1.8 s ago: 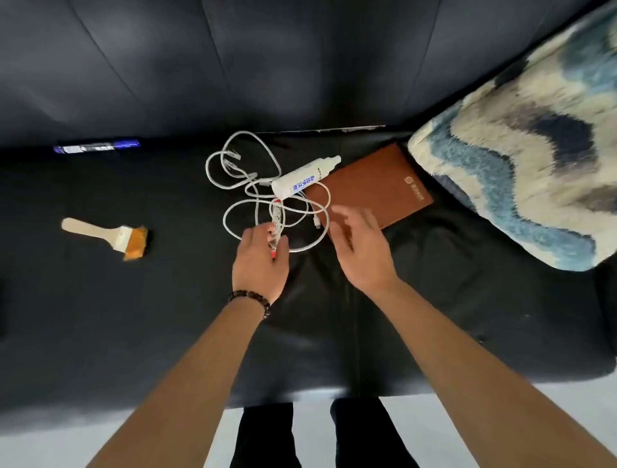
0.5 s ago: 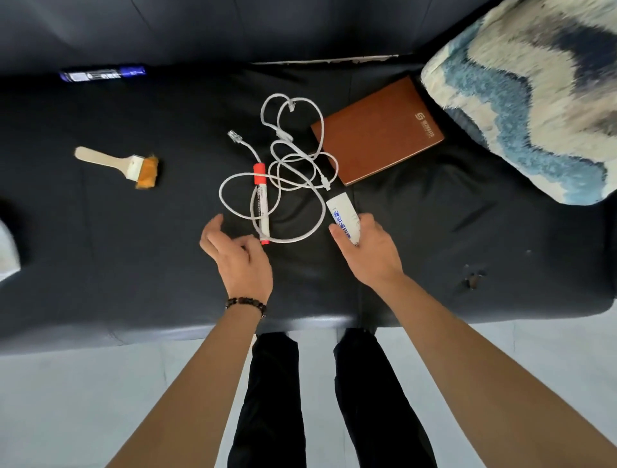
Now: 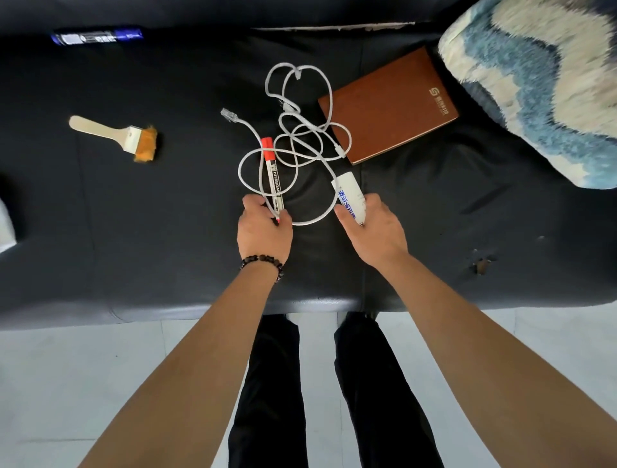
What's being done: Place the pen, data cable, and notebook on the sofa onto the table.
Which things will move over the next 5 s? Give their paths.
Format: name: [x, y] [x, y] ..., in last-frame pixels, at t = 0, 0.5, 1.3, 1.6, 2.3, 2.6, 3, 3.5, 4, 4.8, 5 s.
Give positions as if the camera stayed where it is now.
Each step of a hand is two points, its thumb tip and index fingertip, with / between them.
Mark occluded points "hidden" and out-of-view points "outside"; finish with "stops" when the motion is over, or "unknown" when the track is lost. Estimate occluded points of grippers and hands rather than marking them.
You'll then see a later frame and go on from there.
red-capped marker: [273, 179] [259, 179] hidden hidden hidden hidden hidden hidden hidden outside outside
white spray bottle: [352, 201] [351, 199] hidden hidden hidden hidden hidden hidden hidden outside outside
left hand: [282, 209]/[266, 205] [260, 208]/[239, 193] unknown

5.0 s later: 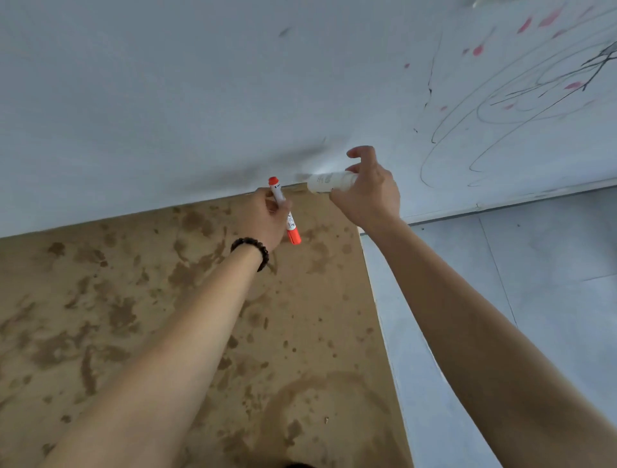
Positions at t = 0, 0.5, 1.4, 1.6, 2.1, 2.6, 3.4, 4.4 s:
red-capped marker: [284, 210] [297, 216] [294, 216] [294, 216] [294, 216] hidden hidden hidden
white spray bottle: [334, 181] [313, 170] [309, 185] [309, 185] hidden hidden hidden hidden
left hand: [285, 199]/[280, 200] [302, 208]/[287, 204] outside/[227, 467] outside unknown
right hand: [339, 189]/[350, 156] [309, 184]/[318, 172] [369, 403]/[364, 366] outside/[337, 424] outside outside unknown

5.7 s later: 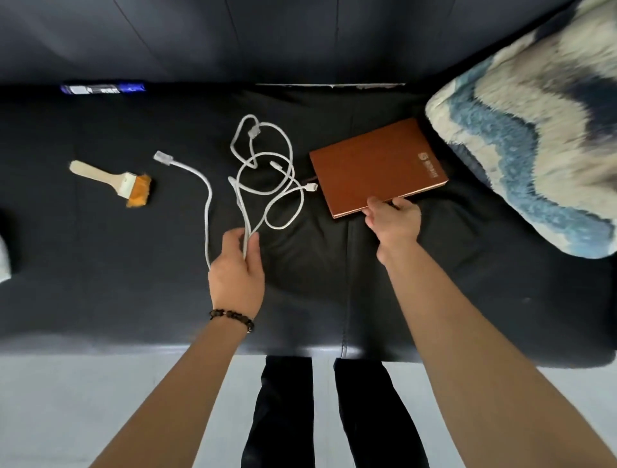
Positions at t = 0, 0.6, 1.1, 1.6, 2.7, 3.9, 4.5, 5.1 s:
tangled white data cable: [255, 185] [249, 348] hidden hidden hidden hidden hidden outside
brown notebook: [378, 167] outside hidden hidden hidden hidden hidden outside
left hand: [252, 234]/[245, 233] [185, 429]/[214, 435] unknown
right hand: [367, 201]/[376, 200] [587, 391]/[568, 384] unknown

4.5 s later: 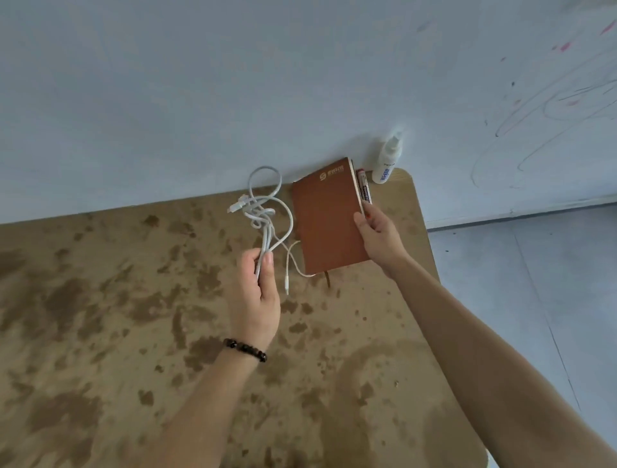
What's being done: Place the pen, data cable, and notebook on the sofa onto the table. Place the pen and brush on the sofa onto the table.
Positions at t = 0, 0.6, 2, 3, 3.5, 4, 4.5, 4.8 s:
tangled white data cable: [267, 222] [303, 207] [298, 233] stops
brown notebook: [330, 217] [336, 213] [338, 230] stops
left hand: [267, 252]/[273, 260] [338, 239]/[313, 231] outside unknown
right hand: [357, 214]/[352, 206] [363, 242]/[379, 214] outside/[452, 445] outside unknown

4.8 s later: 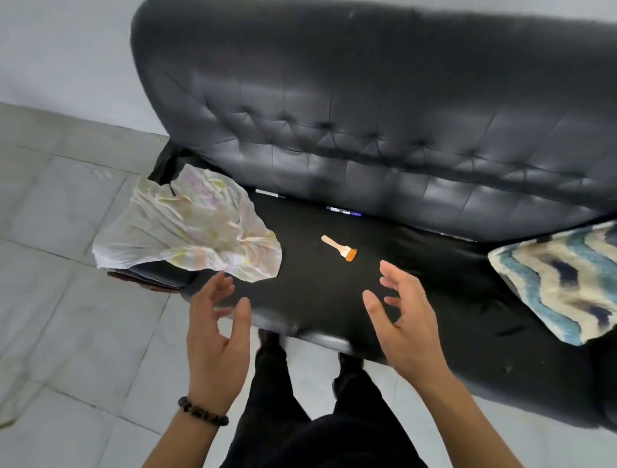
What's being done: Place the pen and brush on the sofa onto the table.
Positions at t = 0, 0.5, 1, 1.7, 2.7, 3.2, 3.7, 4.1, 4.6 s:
wooden-handled paintbrush: [339, 248] [339, 248] [339, 248] [337, 262] outside hidden hidden hidden hidden
black-capped marker: [270, 194] [270, 194] [269, 192] [291, 233] outside outside hidden hidden hidden
left hand: [244, 301]/[226, 271] [271, 221]/[269, 210] [275, 200]/[266, 191] [291, 235]/[288, 234] outside unknown
right hand: [367, 294]/[378, 261] [312, 241]/[324, 229] [320, 246]/[330, 235] [336, 262]/[336, 261] outside unknown

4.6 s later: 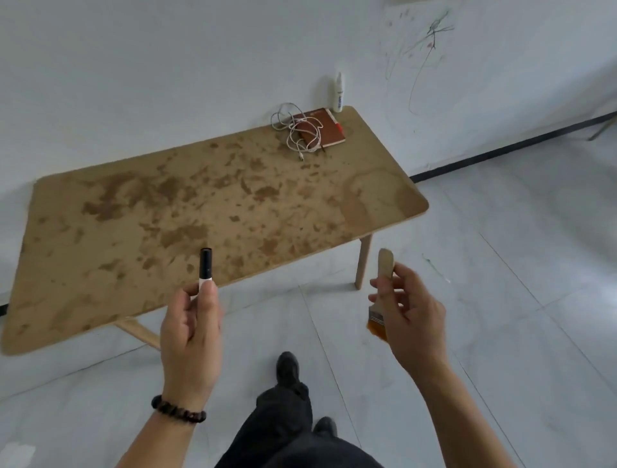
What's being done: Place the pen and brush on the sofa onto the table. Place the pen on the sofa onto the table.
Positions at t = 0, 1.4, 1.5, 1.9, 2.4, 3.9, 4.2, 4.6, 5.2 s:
wooden-handled paintbrush: [382, 294] [321, 117] [322, 116] [321, 117] [321, 117] hidden hidden hidden hidden
black-capped marker: [205, 278] [280, 149] [279, 148] [265, 152] [265, 152] hidden hidden hidden hidden
left hand: [206, 281]/[219, 298] [285, 138]/[283, 139] [286, 137]/[281, 138] [291, 147]/[286, 151] [238, 199]/[219, 202] unknown
right hand: [380, 279]/[379, 267] [330, 134]/[325, 126] [331, 130]/[325, 125] [332, 135]/[328, 135] [299, 151]/[289, 150] unknown

